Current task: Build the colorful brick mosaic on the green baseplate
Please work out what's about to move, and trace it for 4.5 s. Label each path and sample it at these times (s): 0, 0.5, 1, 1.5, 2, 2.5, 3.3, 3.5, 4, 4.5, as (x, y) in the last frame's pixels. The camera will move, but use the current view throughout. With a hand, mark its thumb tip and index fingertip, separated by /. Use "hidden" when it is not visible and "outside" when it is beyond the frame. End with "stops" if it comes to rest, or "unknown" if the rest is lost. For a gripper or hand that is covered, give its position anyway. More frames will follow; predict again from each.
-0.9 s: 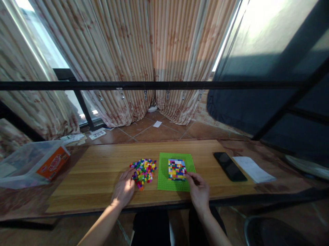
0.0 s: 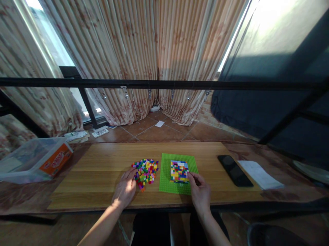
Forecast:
left hand: (132, 179)/(137, 170) (133, 179)/(138, 171) (133, 179)/(138, 170) (133, 179)/(138, 171) (133, 179)/(138, 171) (133, 178)/(138, 171) (132, 180)/(138, 169) (136, 183)/(140, 172) (139, 186)/(142, 186) (138, 185)/(141, 187)
right hand: (190, 174)/(189, 175) (189, 176)/(188, 175) (190, 178)/(188, 177) (187, 177)/(187, 175) (187, 175)/(187, 174) (192, 182)/(193, 178) (145, 191)/(143, 190) (147, 189)/(145, 189) (146, 185)/(144, 180) (146, 183)/(142, 183)

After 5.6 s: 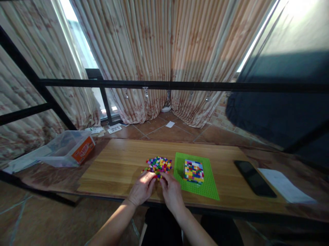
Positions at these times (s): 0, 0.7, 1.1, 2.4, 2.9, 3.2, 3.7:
small red brick: hidden hidden (156, 175) (155, 174) (190, 201) (199, 209) (199, 213)
small toy brick: hidden (168, 179) (206, 181) (202, 175) hidden hidden hidden
left hand: (155, 180)/(158, 178) (155, 179)/(157, 177) (155, 179)/(156, 176) (155, 178)/(156, 175) (191, 206)/(193, 200) (198, 214)/(201, 208) (202, 218)/(204, 217)
right hand: (164, 180)/(158, 175) (170, 182)/(165, 181) (210, 183)/(207, 183) (201, 174)/(205, 178) (202, 203)/(194, 197) (206, 215)/(197, 205) (206, 221)/(198, 215)

